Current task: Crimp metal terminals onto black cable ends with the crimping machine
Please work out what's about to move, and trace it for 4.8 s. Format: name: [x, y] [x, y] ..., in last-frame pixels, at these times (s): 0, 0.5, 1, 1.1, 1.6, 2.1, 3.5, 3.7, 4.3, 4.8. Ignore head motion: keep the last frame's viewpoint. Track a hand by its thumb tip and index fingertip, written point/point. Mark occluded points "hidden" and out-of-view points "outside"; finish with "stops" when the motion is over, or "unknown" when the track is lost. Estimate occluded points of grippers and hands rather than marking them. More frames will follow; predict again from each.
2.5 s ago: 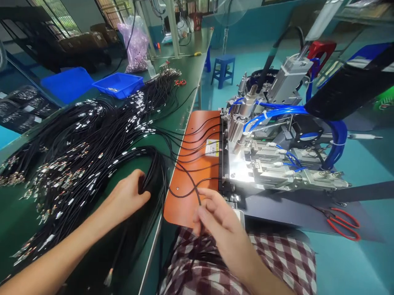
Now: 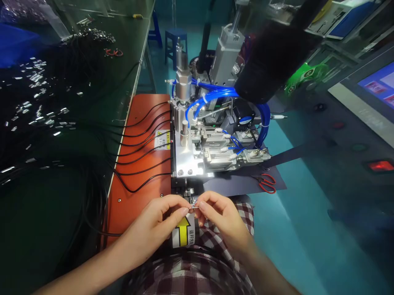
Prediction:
black cable: [111, 234] [111, 233] [110, 239] [109, 240] [108, 242] stops
left hand: [191, 210]/[196, 215] [194, 215]/[185, 219] [187, 214]/[183, 219] [185, 212]/[182, 218] [183, 210]/[182, 216] [186, 212]/[182, 218] [188, 206]/[185, 211] stops
right hand: [197, 200]/[197, 209] [199, 206]/[198, 213] [198, 213]/[194, 215] [198, 217]/[192, 212] [200, 228]/[194, 210] [195, 215]/[194, 211] [199, 217]/[193, 208] [197, 219]/[190, 209] [193, 211]/[192, 211] [190, 210]/[190, 212]

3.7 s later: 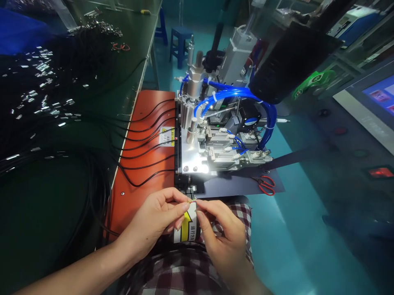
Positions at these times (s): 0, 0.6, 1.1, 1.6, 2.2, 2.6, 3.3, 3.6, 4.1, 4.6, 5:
left hand: [192, 201]/[189, 207] [192, 204]/[189, 209] [193, 203]/[188, 209] [193, 205]/[190, 212] [192, 203]/[190, 208] [191, 201]/[189, 209] [193, 203]/[190, 210] [193, 206]/[193, 213] stops
right hand: [201, 214]/[195, 204] [197, 207]/[195, 206] [194, 206]/[194, 208] [196, 203]/[194, 205] [191, 210]/[192, 215] [191, 213]/[191, 221] [198, 200]/[198, 205] [197, 200]/[197, 205] [199, 202]/[198, 209] [197, 204]/[197, 208] [197, 205]/[198, 216]

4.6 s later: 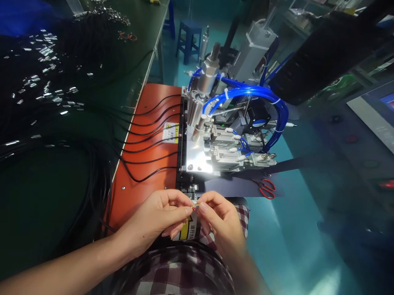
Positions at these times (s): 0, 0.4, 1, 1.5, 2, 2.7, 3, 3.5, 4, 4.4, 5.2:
right hand: [200, 203]/[199, 207] [199, 205]/[199, 215] [200, 199]/[199, 207] [198, 211]/[198, 211] [201, 212]/[196, 212] [195, 209]/[195, 211] [195, 206]/[196, 212] [200, 205]/[199, 207] [196, 206]/[197, 211] [198, 214]/[196, 217] [197, 207]/[198, 213]

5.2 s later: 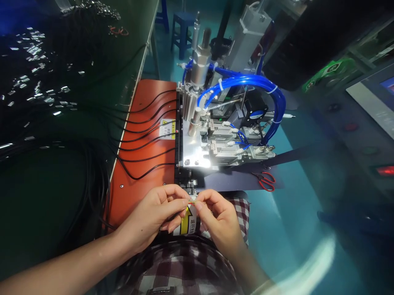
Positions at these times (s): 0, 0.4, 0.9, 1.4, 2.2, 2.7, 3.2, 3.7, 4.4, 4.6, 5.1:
black cable: [109, 225] [109, 225] [110, 226] [117, 221] [127, 207] [129, 204] stops
left hand: [192, 199]/[190, 205] [194, 201]/[188, 209] [192, 201]/[187, 210] [199, 206]/[196, 206] [183, 190]/[192, 184] [182, 188]/[194, 181] [185, 187]/[196, 181] [182, 189]/[196, 181] [178, 190]/[195, 181] stops
right hand: [195, 201]/[196, 208] [194, 203]/[195, 210] [194, 206]/[194, 209] [195, 202]/[198, 211] [201, 180]/[202, 186] stops

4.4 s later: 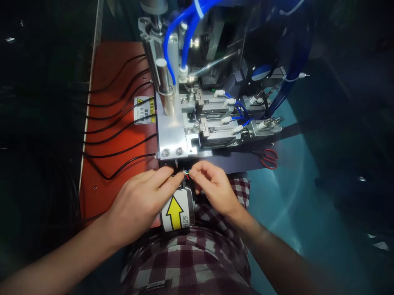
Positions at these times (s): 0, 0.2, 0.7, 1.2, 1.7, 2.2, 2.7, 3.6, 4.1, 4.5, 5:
left hand: [162, 188]/[182, 174] [162, 189]/[183, 173] [162, 190]/[183, 173] [164, 188]/[183, 174] [164, 188]/[183, 173] [162, 189]/[183, 174] [151, 198]/[182, 176] [157, 191]/[182, 176] [162, 186]/[183, 173] [160, 187]/[183, 174] [156, 192]/[182, 174]

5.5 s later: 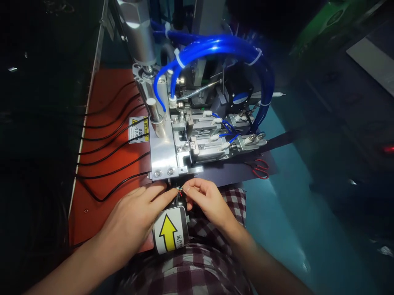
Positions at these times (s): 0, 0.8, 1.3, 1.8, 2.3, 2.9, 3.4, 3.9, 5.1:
black cable: [75, 246] [85, 244] [85, 243] [80, 246] [82, 245] [81, 248] [83, 246] [82, 247] [81, 249]
left hand: [159, 203]/[177, 191] [143, 217]/[172, 190] [154, 207]/[175, 190] [153, 212]/[175, 192] [156, 211]/[176, 192] [156, 217]/[173, 195] [158, 215]/[176, 194] [154, 218]/[170, 199] [157, 216]/[171, 199]
right hand: [183, 186]/[184, 193] [181, 189]/[182, 192] [184, 191]/[183, 193] [183, 187]/[184, 193] [181, 189]/[183, 192] [184, 195]/[183, 203] [184, 186]/[185, 194] [177, 188]/[177, 192] [182, 185]/[183, 194]

